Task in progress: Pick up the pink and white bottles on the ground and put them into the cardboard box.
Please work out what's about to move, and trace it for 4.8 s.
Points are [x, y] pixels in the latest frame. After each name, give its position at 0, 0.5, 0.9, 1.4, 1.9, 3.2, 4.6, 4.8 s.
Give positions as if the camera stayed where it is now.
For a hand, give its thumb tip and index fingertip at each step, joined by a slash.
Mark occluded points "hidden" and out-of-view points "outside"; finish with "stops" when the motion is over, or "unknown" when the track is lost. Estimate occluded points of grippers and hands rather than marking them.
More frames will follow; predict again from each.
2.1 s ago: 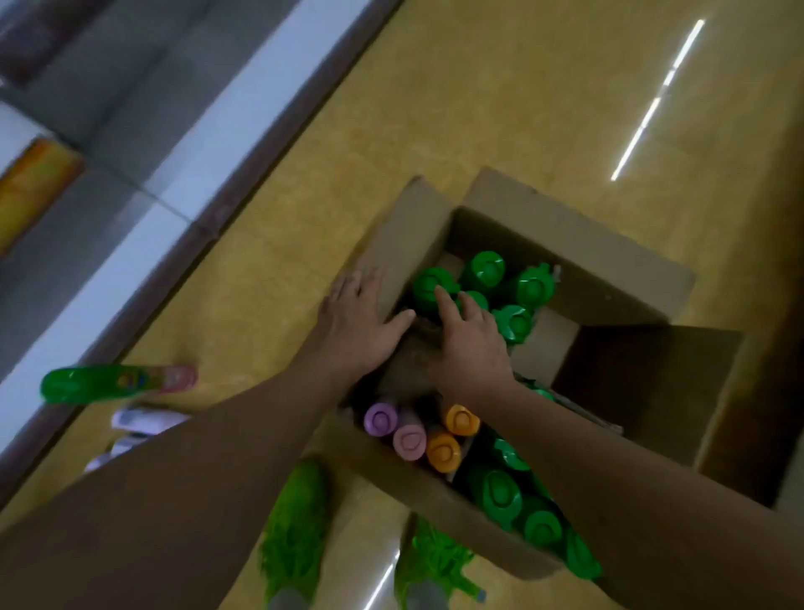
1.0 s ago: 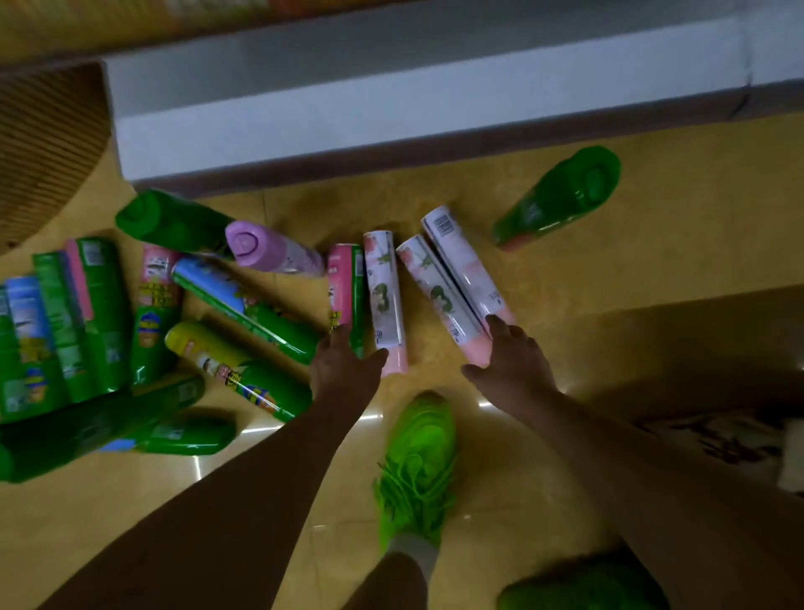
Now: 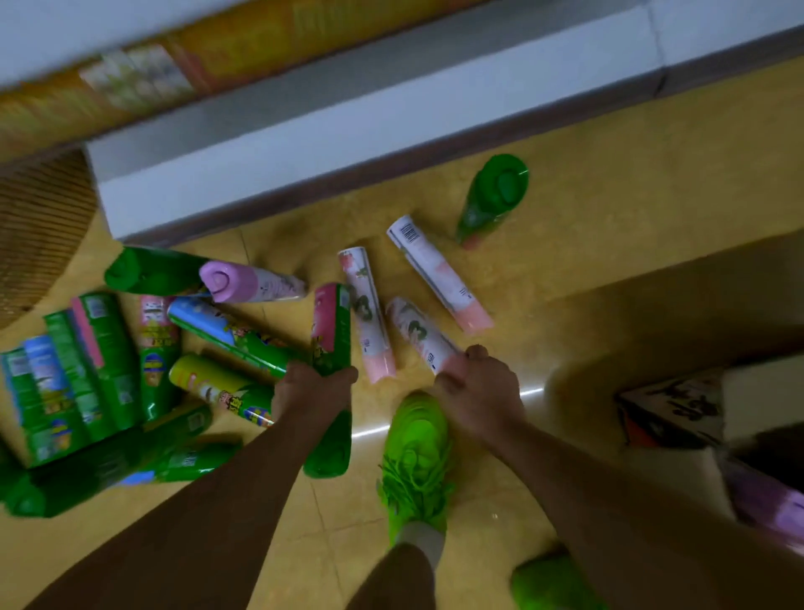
green spray can with pink label: [330, 377] [559, 464] outside hidden outside outside outside outside
white floral can with pink cap: [425, 340] [746, 431] outside outside outside outside hidden hidden
left hand: [354, 369]/[312, 374] [723, 508]/[582, 462] unknown
right hand: [444, 372]/[459, 369] outside unknown

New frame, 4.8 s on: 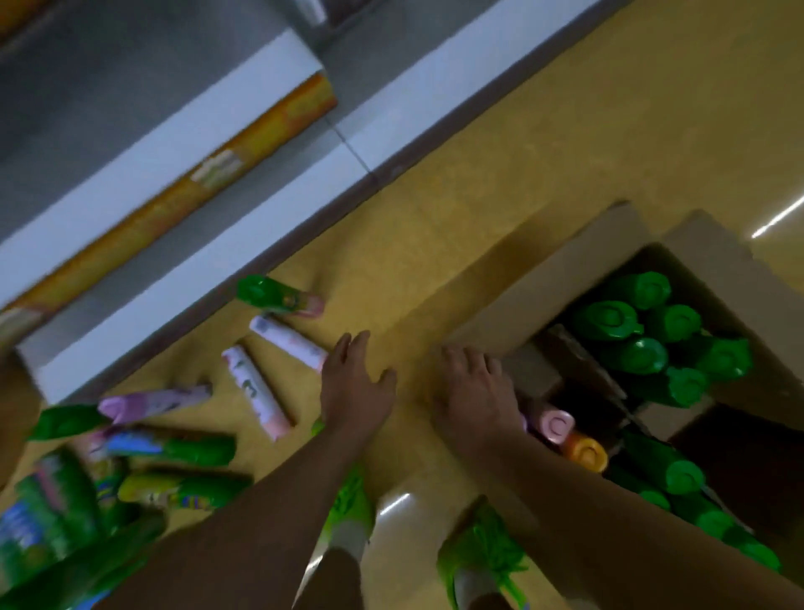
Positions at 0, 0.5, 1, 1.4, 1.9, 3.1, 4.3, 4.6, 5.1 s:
white floral can with pink cap: [256, 391] [256, 391] [246, 397] [224, 413] [251, 394] [553, 404] [536, 401] [532, 410] [532, 410]
white floral can with pink cap: [290, 342] [290, 342] [290, 352] [283, 379] [309, 375] [637, 433] [607, 429] stops
left hand: [396, 368]/[366, 335] [245, 411]/[219, 404] [266, 409]/[250, 416] [236, 417]/[238, 433] [264, 401]/[263, 424] [546, 426]/[539, 400] [530, 404]/[527, 366] [446, 387]/[442, 347] [248, 404]/[224, 373]
right hand: [430, 390]/[444, 343] [298, 394]/[311, 359] [314, 383]/[326, 364] [289, 404]/[306, 401] [321, 398]/[345, 398] [647, 449]/[649, 433] [573, 415]/[582, 396] [477, 384]/[486, 361] [273, 361]/[290, 326]

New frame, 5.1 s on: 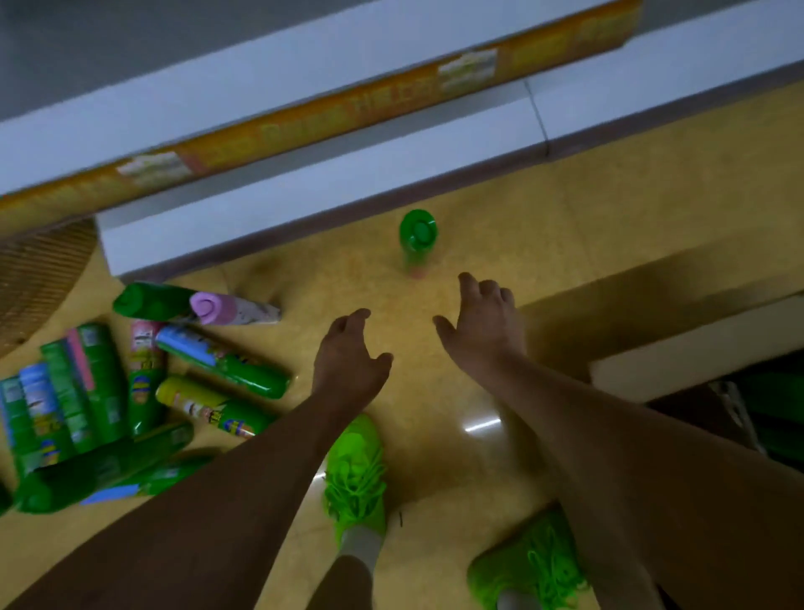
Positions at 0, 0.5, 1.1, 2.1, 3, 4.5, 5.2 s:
white can with purple cap: [234, 309] [234, 309] [236, 309] [639, 221] outside [723, 472] [731, 470]
green spray can with pink base: [418, 239] [397, 248] [388, 267] [786, 264] outside outside outside
left hand: [389, 351]/[365, 306] [287, 341]/[263, 312] [219, 314]/[214, 297] [708, 245]/[701, 184] outside [754, 511]/[753, 467] [772, 465]/[759, 409]
right hand: [438, 314]/[463, 281] [386, 256]/[386, 200] [381, 284]/[374, 252] outside outside outside outside

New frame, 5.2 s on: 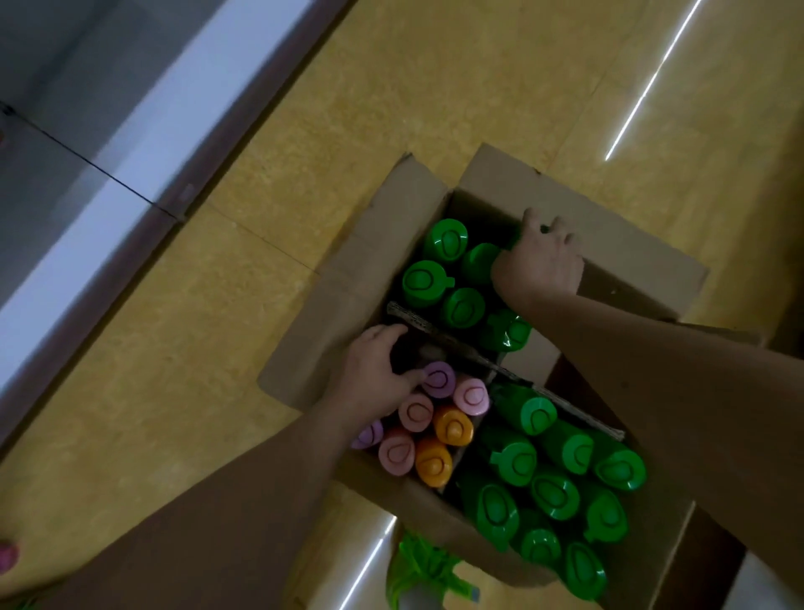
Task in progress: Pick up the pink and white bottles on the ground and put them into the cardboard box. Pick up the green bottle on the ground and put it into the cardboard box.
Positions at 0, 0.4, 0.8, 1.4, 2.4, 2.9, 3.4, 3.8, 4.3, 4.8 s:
green spray can with pink base: [534, 236] [558, 249] stops
green spray can with large cap: hidden hidden hidden outside outside outside outside outside [30, 431] [390, 166]
green and yellow spray can: hidden hidden outside outside outside outside outside [96, 505] [277, 374] [554, 260]
left hand: [423, 368]/[403, 322] [337, 383]/[306, 336] [138, 530]/[101, 497] outside outside outside outside outside [177, 435]/[111, 402] [450, 261]/[362, 210]
right hand: [508, 260]/[534, 214] [382, 323]/[400, 274] [170, 477]/[175, 416] outside outside outside outside [86, 554]/[136, 520] [285, 475]/[324, 435] [565, 351]/[604, 339]

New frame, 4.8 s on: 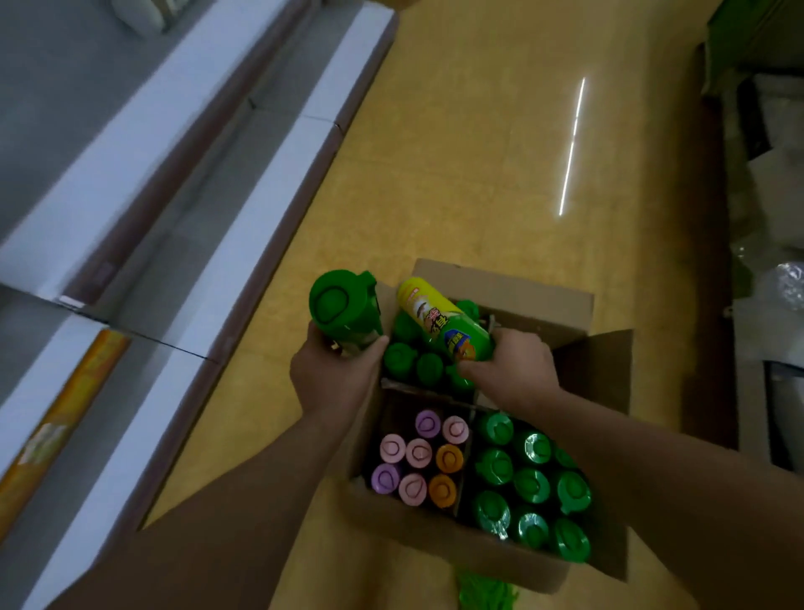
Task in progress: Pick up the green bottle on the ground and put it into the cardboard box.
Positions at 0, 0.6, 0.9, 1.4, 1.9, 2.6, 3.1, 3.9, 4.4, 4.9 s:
green spray can with large cap: [345, 309] [395, 234] [416, 242] [425, 234] [425, 276] [432, 279] [426, 279] [422, 240] [427, 238] [417, 259]
green and yellow spray can: [445, 322] [442, 283] hidden hidden hidden hidden hidden [452, 309] stops
left hand: [385, 336]/[343, 324] [421, 273]/[390, 252] [425, 281]/[406, 255] [426, 277]/[416, 255] [423, 311]/[421, 279] [434, 318]/[433, 285] [425, 323]/[431, 293] [412, 287]/[432, 274] [421, 288]/[438, 268] [404, 306]/[425, 283]
right hand: [459, 364]/[484, 354] [466, 287]/[471, 255] [439, 291]/[447, 274] [424, 296]/[441, 289] [435, 300]/[443, 296] [434, 310]/[448, 294] [419, 300]/[446, 278] [413, 263]/[447, 247] [421, 260]/[457, 242] [411, 287]/[437, 268]

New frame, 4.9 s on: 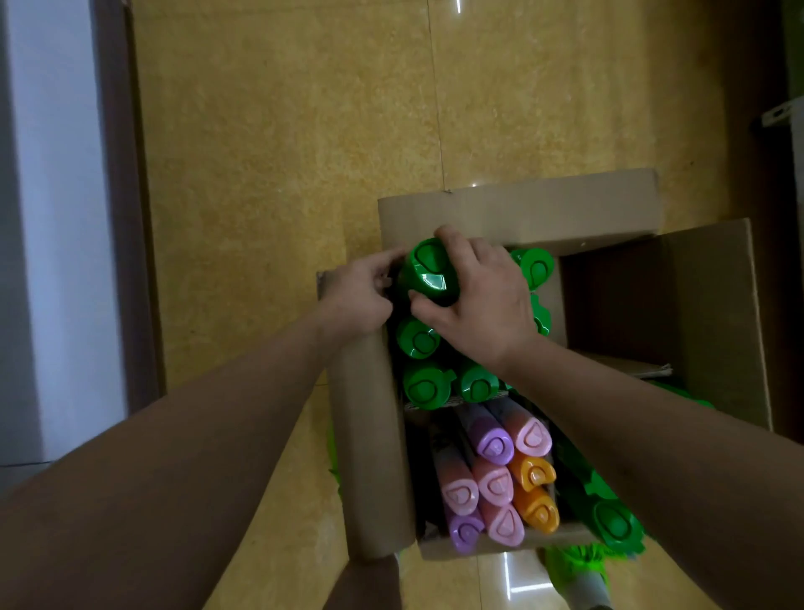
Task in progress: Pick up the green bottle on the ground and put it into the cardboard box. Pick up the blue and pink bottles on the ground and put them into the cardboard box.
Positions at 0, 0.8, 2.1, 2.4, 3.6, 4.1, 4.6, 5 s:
green spray can with large cap: [431, 270] [418, 274] [397, 282] [409, 283] [418, 478] hidden hidden hidden
left hand: [398, 306]/[414, 251] [415, 320]/[414, 318] [438, 350]/[411, 332] [436, 343]/[407, 322] outside outside outside outside
right hand: [414, 293]/[440, 234] [414, 298]/[421, 233] [384, 297]/[402, 255] [409, 308]/[424, 256] outside/[361, 609] outside outside outside

